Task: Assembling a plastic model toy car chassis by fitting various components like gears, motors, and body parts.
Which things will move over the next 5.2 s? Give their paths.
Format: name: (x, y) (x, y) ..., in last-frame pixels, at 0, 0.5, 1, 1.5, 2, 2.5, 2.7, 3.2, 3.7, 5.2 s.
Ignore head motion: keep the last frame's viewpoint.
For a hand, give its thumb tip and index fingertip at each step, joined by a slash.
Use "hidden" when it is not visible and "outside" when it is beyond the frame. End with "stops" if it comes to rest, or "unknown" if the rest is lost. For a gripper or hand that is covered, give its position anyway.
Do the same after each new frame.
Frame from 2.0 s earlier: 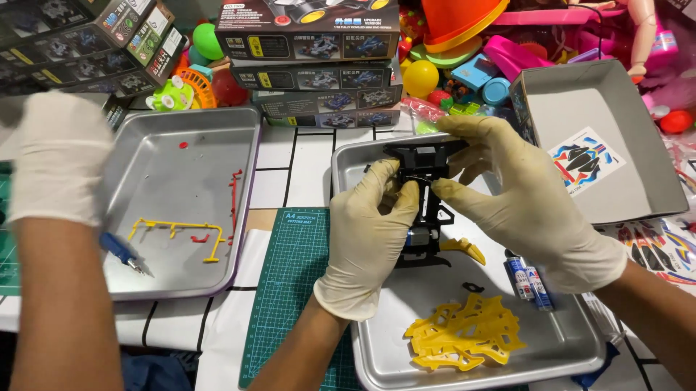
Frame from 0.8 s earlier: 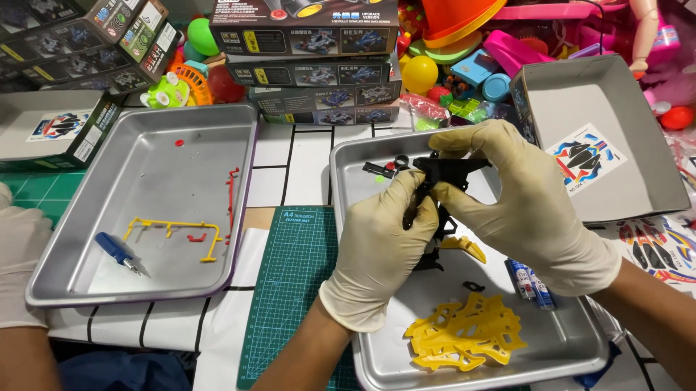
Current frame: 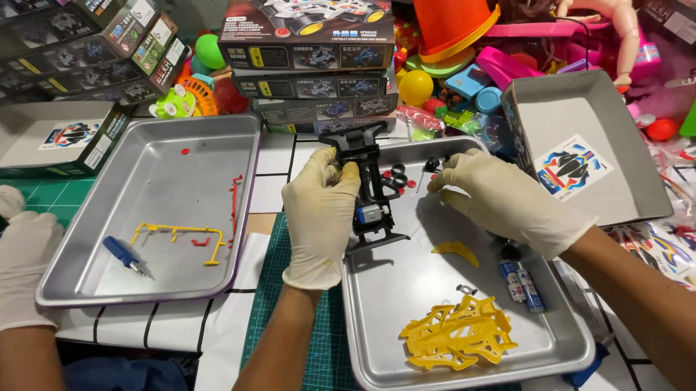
black toy car chassis: (368, 187) (368, 192) (354, 182) (355, 182) (344, 174) (336, 164) (340, 165) (383, 190) (394, 204) (400, 209)
small black plastic cover piece: (373, 176) (373, 176) (373, 176) (373, 176) (373, 176) (373, 176) (389, 169) (443, 144) (430, 160) (393, 170)
left hand: (348, 170)/(344, 153) (353, 170)/(343, 152) (344, 158)/(336, 142) (339, 160)/(334, 144) (321, 156)/(317, 146) (311, 151)/(298, 141) (318, 151)/(305, 138) (371, 169)/(373, 162) (385, 183)/(387, 178) (392, 186)/(396, 170)
right hand: (445, 196)/(434, 191) (468, 168)/(464, 158) (465, 200)/(455, 193) (453, 209)/(441, 198) (456, 199)/(443, 192) (387, 165)/(372, 158) (388, 189)/(378, 177) (457, 135)/(434, 121) (443, 152)/(427, 137) (408, 169)/(402, 156)

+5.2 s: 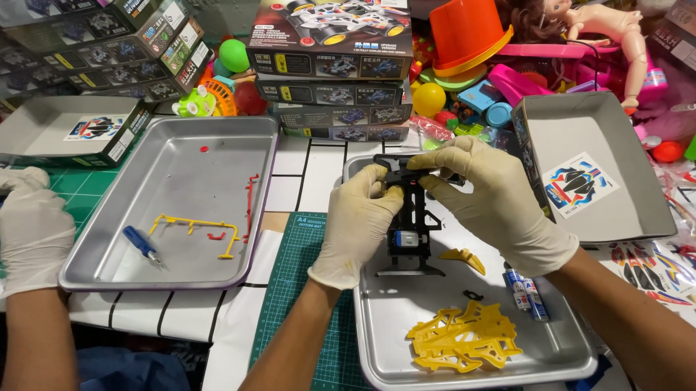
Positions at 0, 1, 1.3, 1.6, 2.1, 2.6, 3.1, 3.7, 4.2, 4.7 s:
black toy car chassis: (409, 215) (407, 214) (406, 213) (407, 213) (408, 215) (412, 219) (417, 220) (408, 205) (413, 202) (417, 186)
left hand: (402, 192)/(406, 178) (400, 190)/(401, 174) (393, 191)/(396, 175) (396, 192)/(398, 177) (398, 191)/(399, 181) (405, 187)/(407, 177) (401, 181)/(402, 170) (390, 175)/(392, 176) (397, 179)/(396, 174) (403, 180)/(406, 160)
right hand: (419, 176)/(414, 164) (424, 188)/(418, 170) (413, 185)/(415, 174) (420, 182)/(424, 178) (420, 174)/(409, 171) (418, 174)/(418, 172) (426, 172)/(414, 170) (431, 167)/(439, 125) (431, 174)/(425, 157) (432, 191)/(431, 154)

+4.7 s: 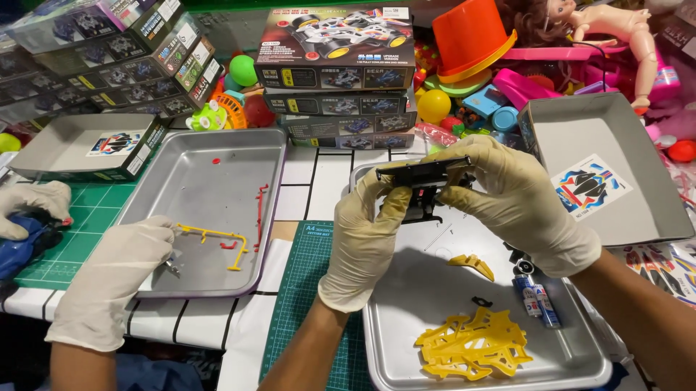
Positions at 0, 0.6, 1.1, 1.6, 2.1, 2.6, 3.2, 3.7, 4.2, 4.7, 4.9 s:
black toy car chassis: (422, 193) (426, 195) (425, 218) (427, 205) (415, 214) (416, 213) (425, 219) (420, 222) (417, 223) (423, 231) (425, 229)
left hand: (407, 188)/(410, 168) (414, 193)/(415, 170) (413, 187)/(417, 182) (424, 200)/(426, 166) (434, 191)/(422, 166) (408, 192)/(392, 167) (418, 197)/(412, 169) (412, 198)/(404, 175) (408, 196)/(402, 184) (410, 208)/(427, 182) (409, 202)/(424, 177)
right hand: (437, 197)/(434, 161) (440, 183)/(436, 164) (432, 187)/(436, 183) (438, 175)/(439, 164) (419, 184)/(425, 176) (421, 180)/(443, 129) (434, 192)/(441, 162) (432, 180)/(445, 194) (435, 183)/(440, 184) (434, 203)/(433, 187) (442, 191)/(438, 184)

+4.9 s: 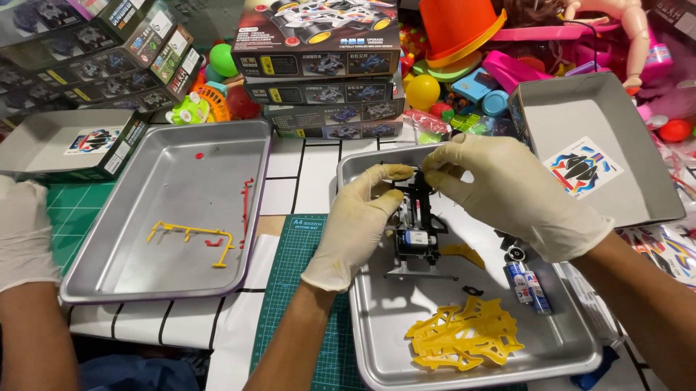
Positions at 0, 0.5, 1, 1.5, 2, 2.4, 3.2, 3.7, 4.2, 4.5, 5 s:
black toy car chassis: (415, 220) (408, 201) (413, 204) (408, 200) (394, 197) (398, 197) (418, 206) (426, 208) (427, 202) stops
small black plastic cover piece: (403, 171) (404, 169) (407, 169) (401, 164) (391, 165) (398, 166) (419, 174) (419, 176) (415, 169) stops
blue and white AA battery: (519, 283) (526, 288) (519, 255) (452, 190) (469, 233) (463, 203) (455, 195) (441, 196) (431, 189) (434, 182) (445, 179)
left hand: (398, 194)/(413, 168) (390, 189)/(398, 150) (392, 185)/(401, 149) (392, 187)/(397, 147) (380, 186)/(385, 144) (387, 188)/(393, 148) (408, 195)/(414, 157) (419, 197)/(423, 158) (414, 193)/(411, 151) stops
right hand: (432, 181)/(428, 173) (520, 311)/(513, 271) (517, 267)/(507, 247) (458, 192)/(453, 178) (474, 228)/(464, 217) (465, 198)/(456, 197) (449, 188)/(440, 164) (438, 189)/(435, 173) (440, 193)/(440, 174) (442, 194)/(451, 177) (449, 183)/(450, 161)

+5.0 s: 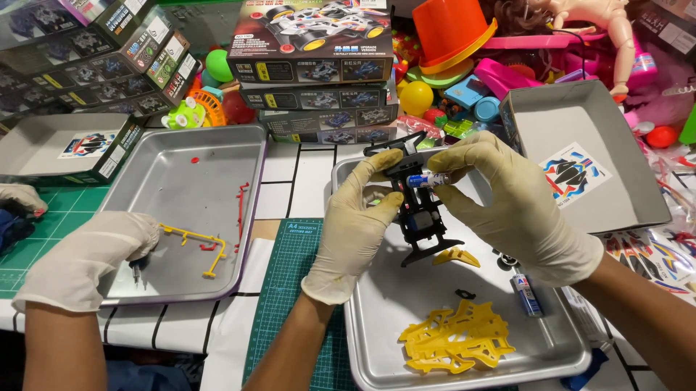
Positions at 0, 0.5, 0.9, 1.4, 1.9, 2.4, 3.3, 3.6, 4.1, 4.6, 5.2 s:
blue and white AA battery: (428, 180) (412, 186) (409, 184) (411, 188) (405, 185) (405, 188) (407, 188) (407, 187) (408, 189) (406, 193) (397, 189)
right hand: (437, 185)/(438, 164) (423, 204)/(420, 191) (417, 209)/(416, 200) (418, 213)/(447, 187) (421, 205)/(419, 192) (416, 204)/(419, 197) (417, 205)/(421, 196) (417, 206)/(422, 191) (414, 206)/(421, 192) (415, 212)/(419, 199) (438, 180)/(467, 178)

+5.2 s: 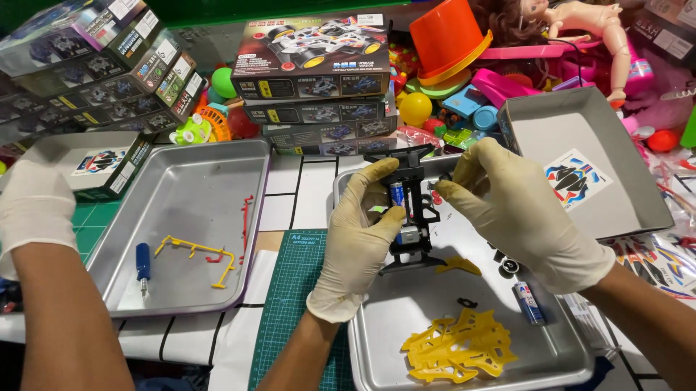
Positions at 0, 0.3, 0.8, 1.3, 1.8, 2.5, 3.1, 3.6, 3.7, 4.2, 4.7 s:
black toy car chassis: (407, 211) (386, 197) (390, 197) (389, 192) (394, 195) (402, 199) (405, 207) stops
small black plastic cover piece: (403, 176) (380, 164) (385, 166) (382, 167) (382, 167) (391, 169) (397, 173) (400, 173) stops
blue and white AA battery: (398, 200) (376, 188) (380, 188) (379, 188) (383, 189) (392, 192) (396, 195) (398, 196) stops
blue and white AA battery: (529, 303) (529, 303) (528, 303) (461, 241) (428, 189) (418, 199) (441, 186) (438, 201) (437, 205) (452, 212) (456, 218)
left hand: (405, 206)/(394, 162) (382, 195)/(365, 151) (384, 196)/(342, 142) (384, 196)/(366, 164) (390, 196)/(372, 170) (397, 197)/(390, 171) (403, 203)/(384, 167) (405, 204)/(388, 169) (406, 205)/(391, 169) stops
right hand: (439, 189)/(467, 188) (473, 244)/(481, 235) (542, 330)/(526, 289) (468, 249)/(468, 231) (441, 200)/(447, 179) (436, 197)/(432, 174) (453, 180)/(456, 157) (455, 194)/(449, 170) (451, 199)/(445, 171) (468, 202)/(444, 171) (454, 229)/(445, 197)

